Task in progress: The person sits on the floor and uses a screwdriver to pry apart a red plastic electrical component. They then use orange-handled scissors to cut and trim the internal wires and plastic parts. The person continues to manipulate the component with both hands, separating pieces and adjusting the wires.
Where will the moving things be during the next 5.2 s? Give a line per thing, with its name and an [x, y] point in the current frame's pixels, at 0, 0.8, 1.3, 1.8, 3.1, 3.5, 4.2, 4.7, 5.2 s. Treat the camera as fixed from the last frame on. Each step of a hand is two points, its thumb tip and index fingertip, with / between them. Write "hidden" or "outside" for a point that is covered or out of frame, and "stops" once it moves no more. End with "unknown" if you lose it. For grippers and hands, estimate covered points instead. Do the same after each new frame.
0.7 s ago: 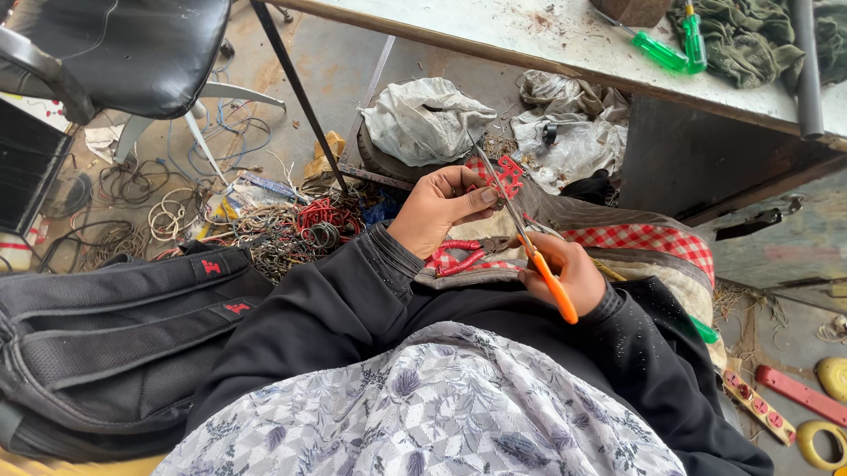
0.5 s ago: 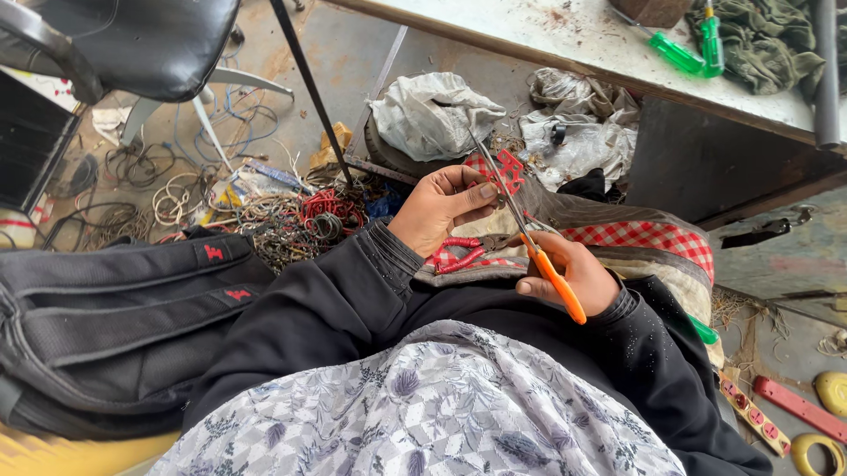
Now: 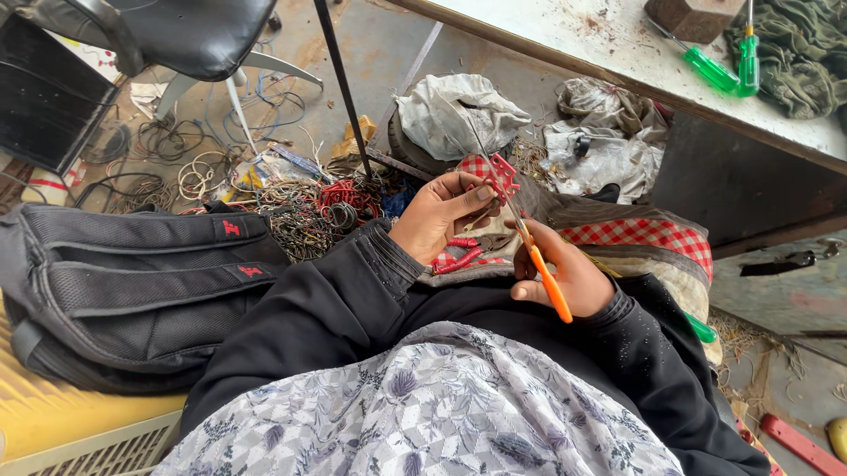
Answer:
orange-handled scissors: [524, 233] [528, 220] [544, 218] [565, 212] [585, 214] [572, 211] [533, 217] [529, 216] [526, 221]
red plastic electrical component: [498, 181] [474, 171] [466, 174] [522, 223] [511, 207] [503, 194] [485, 179] [478, 185] [472, 195]
left hand: [480, 190]/[485, 188] [471, 187]/[479, 181] [463, 177]/[470, 173] [512, 238]/[523, 234] [506, 219]/[514, 213] [500, 206]/[507, 194] [477, 195]/[484, 176] [484, 199]/[488, 181] [489, 209]/[493, 187]
right hand: [514, 296]/[511, 226] [510, 272]/[538, 205] [533, 255]/[555, 211] [528, 257]/[561, 200] [543, 243]/[567, 197] [532, 258]/[560, 193] [507, 278]/[553, 194] [516, 284]/[544, 195] [507, 289]/[535, 205]

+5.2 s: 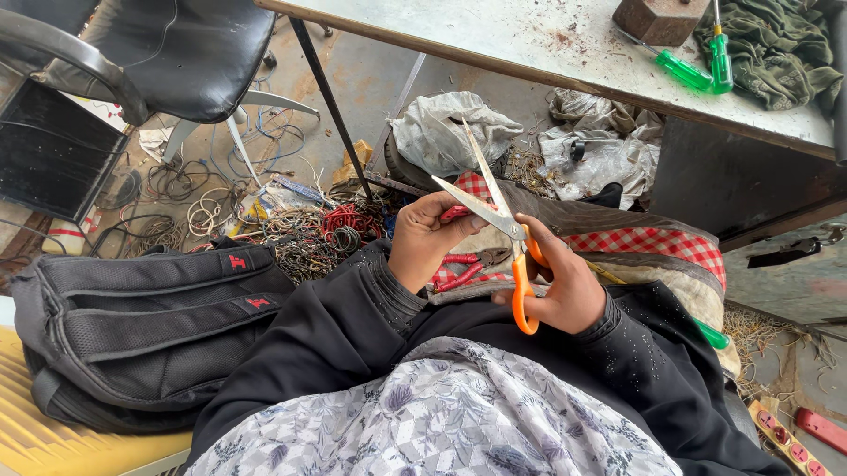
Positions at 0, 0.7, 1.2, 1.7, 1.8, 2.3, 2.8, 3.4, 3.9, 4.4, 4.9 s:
orange-handled scissors: [513, 231] [516, 233] [510, 235] [514, 236] [516, 238] [507, 243] [507, 244] [519, 230] [507, 263] [525, 277] hidden
red plastic electrical component: [458, 212] [470, 207] [459, 222] [441, 235] [438, 241] [447, 210] [446, 204] [426, 189] [457, 203] [502, 268] hidden
left hand: [476, 223]/[477, 202] [460, 208]/[473, 199] [449, 193]/[468, 208] [454, 206]/[467, 217] [454, 209]/[470, 220] [448, 189]/[457, 211] [449, 184]/[459, 198] [420, 171]/[438, 188] [454, 187]/[469, 200] [501, 281]/[489, 274] [495, 295]/[492, 289]
right hand: [501, 300]/[521, 215] [528, 281]/[526, 220] [524, 283]/[522, 220] [540, 279]/[532, 215] [545, 278]/[534, 216] [512, 293]/[507, 237] [526, 303]/[498, 256] [510, 283]/[521, 222] [524, 286]/[516, 249] [512, 284]/[514, 267] [478, 297]/[476, 289]

